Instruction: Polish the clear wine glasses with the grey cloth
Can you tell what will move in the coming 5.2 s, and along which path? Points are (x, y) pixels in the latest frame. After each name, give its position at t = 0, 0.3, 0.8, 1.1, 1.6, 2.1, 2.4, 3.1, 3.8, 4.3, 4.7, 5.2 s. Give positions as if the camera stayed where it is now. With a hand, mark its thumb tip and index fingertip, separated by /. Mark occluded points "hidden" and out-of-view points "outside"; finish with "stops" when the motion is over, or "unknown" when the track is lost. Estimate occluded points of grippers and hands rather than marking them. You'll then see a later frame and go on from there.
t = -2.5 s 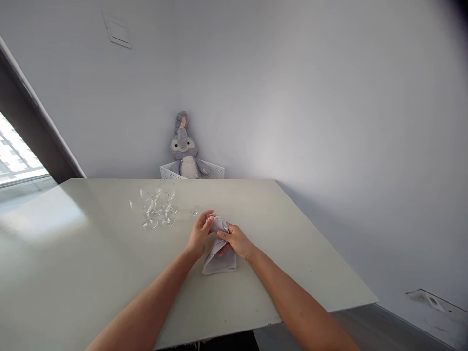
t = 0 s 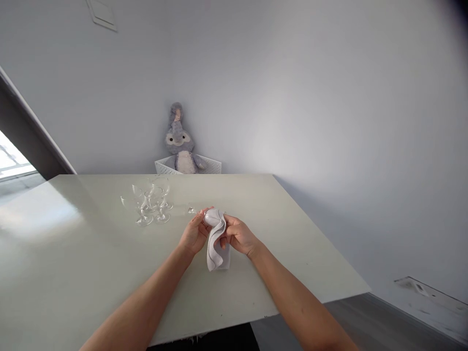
right hand: (226, 236)/(213, 221) (232, 210)/(212, 221) (223, 226)/(213, 220) (236, 207)/(212, 220) (222, 219)/(220, 223) (224, 218)/(223, 223) (226, 215)/(223, 221) (286, 199)/(255, 182) (244, 211)/(246, 187) (238, 216)/(238, 224) (241, 222)/(238, 227) (219, 230)/(209, 219)

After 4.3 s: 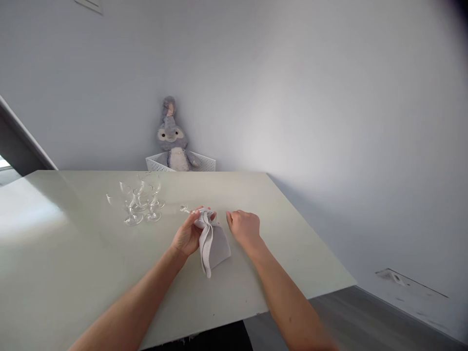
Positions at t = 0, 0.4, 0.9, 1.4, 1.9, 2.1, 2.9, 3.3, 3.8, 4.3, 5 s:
grey cloth: (212, 244) (212, 242) (205, 234) (202, 242) (231, 233) (225, 236) (224, 232) (230, 240) (226, 243) (223, 205) (223, 217)
clear wine glass: (199, 214) (198, 215) (194, 214) (197, 216) (217, 216) (213, 221) (215, 220) (215, 228) (215, 231) (203, 202) (215, 217)
left hand: (200, 213)/(202, 209) (200, 212)/(203, 210) (193, 208)/(203, 211) (200, 215)/(206, 215) (211, 222)/(213, 212) (210, 226)/(211, 223) (216, 227)/(213, 222) (215, 229)/(212, 242) (213, 236)/(202, 242) (200, 215)/(198, 220) (213, 224)/(213, 215)
right hand: (231, 215)/(232, 223) (234, 220)/(232, 225) (212, 228)/(201, 217) (204, 235)/(200, 222) (226, 219)/(222, 215) (224, 230)/(220, 226) (226, 221)/(222, 222) (228, 229)/(224, 229) (232, 242)/(226, 237) (222, 219)/(218, 203) (231, 204)/(225, 208)

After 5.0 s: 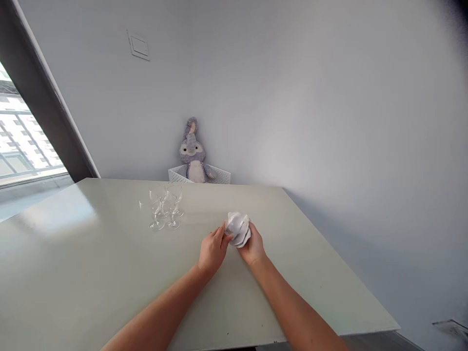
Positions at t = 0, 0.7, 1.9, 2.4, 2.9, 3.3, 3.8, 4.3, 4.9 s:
grey cloth: (238, 229) (235, 239) (235, 227) (253, 223) (230, 251) (231, 247) (228, 269) (233, 273) (232, 272)
clear wine glass: (231, 229) (231, 219) (214, 222) (201, 211) (212, 219) (217, 222) (209, 217) (257, 206) (273, 202)
left hand: (228, 236)/(229, 226) (223, 232)/(227, 218) (215, 220)/(207, 212) (203, 214)/(193, 205) (221, 227)/(211, 210) (225, 231)/(214, 212) (218, 226)/(203, 208) (237, 261)/(241, 241) (232, 244)/(236, 237)
right hand: (247, 217)/(241, 221) (229, 235)/(228, 235) (235, 233)/(233, 220) (256, 215)/(255, 222) (230, 236)/(228, 231) (229, 230)/(228, 229) (228, 232)/(230, 225) (253, 212)/(252, 214) (272, 209)/(271, 209)

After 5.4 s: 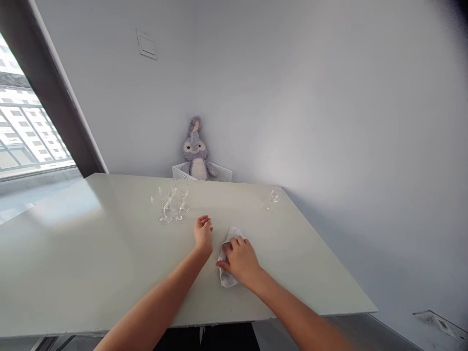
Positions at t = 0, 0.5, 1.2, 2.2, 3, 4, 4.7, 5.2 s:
grey cloth: (230, 258) (223, 245) hidden (226, 232) (223, 236) (226, 235) (230, 236) (245, 221)
clear wine glass: (179, 206) (179, 206) (195, 209) (218, 218) (221, 220) (222, 221) stops
left hand: (211, 222)/(208, 218) (172, 223)/(170, 222) (188, 211)/(191, 214) (217, 217)/(218, 213) (223, 222)/(225, 214) (222, 221)/(226, 214) (219, 226)/(223, 221) (219, 227)/(219, 234)
right hand: (217, 265)/(225, 254) (229, 253)/(224, 256) unknown

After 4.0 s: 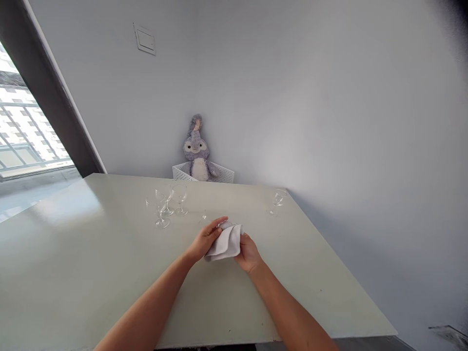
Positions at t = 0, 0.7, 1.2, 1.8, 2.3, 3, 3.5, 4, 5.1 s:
grey cloth: (225, 243) (230, 244) (246, 228) (235, 226) (243, 224) (229, 239) (231, 229) (229, 233) (211, 275)
clear wine glass: (221, 227) (224, 230) (225, 227) (227, 233) (236, 227) (225, 219) (214, 225) (212, 221) (243, 218)
left hand: (221, 228)/(226, 219) (218, 232)/(223, 227) (217, 234)/(218, 241) (225, 243)/(223, 249) (225, 236)/(227, 223) (221, 227)/(223, 217) (220, 226)/(214, 218) (215, 224)/(211, 214) (228, 237)/(222, 217)
right hand: (230, 233)/(225, 235) (235, 236)/(232, 239) (247, 232)/(241, 223) (233, 234)/(226, 229) (251, 219)/(246, 220) (230, 235)/(225, 236) (228, 239)/(224, 228) (227, 244)/(221, 235) (237, 227)/(236, 230)

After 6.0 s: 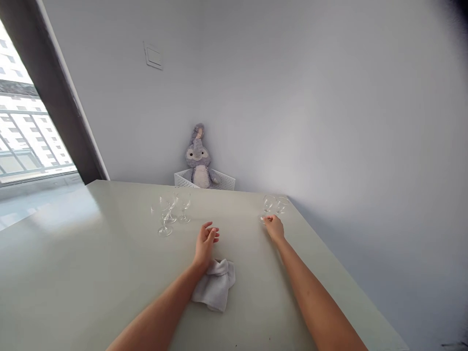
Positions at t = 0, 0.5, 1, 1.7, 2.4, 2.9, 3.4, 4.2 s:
grey cloth: (216, 285) (216, 285) (220, 268) (228, 261) (234, 234) (229, 254) (229, 254) (228, 249)
clear wine glass: (185, 208) (185, 208) (186, 210) (209, 219) (219, 224) (224, 229) (224, 231) (225, 237)
left hand: (214, 228)/(212, 223) (192, 215)/(178, 216) (188, 210)/(184, 204) (200, 216)/(206, 215) (215, 224)/(215, 218) (225, 232)/(224, 224) (224, 232)/(228, 222) (223, 227)/(230, 231)
right hand: (265, 217)/(265, 218) (226, 249)/(225, 249) (234, 260)/(221, 260) (232, 248)/(232, 244) (237, 240)/(236, 224) (234, 238)/(227, 240) (236, 239)/(233, 240) (226, 249)/(227, 251)

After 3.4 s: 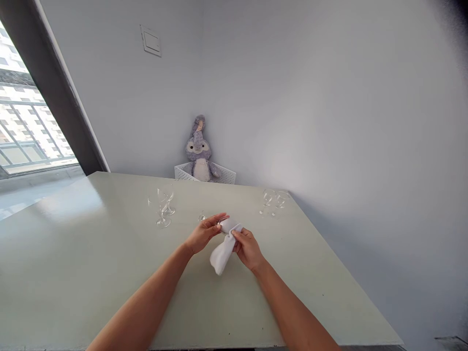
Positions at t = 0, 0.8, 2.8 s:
grey cloth: (224, 247) (224, 242) (245, 221)
left hand: (220, 225)/(225, 216) (220, 221)/(227, 225) (219, 231)/(221, 231)
right hand: (233, 232)/(230, 233) (222, 242)/(223, 243) (250, 230)/(243, 229)

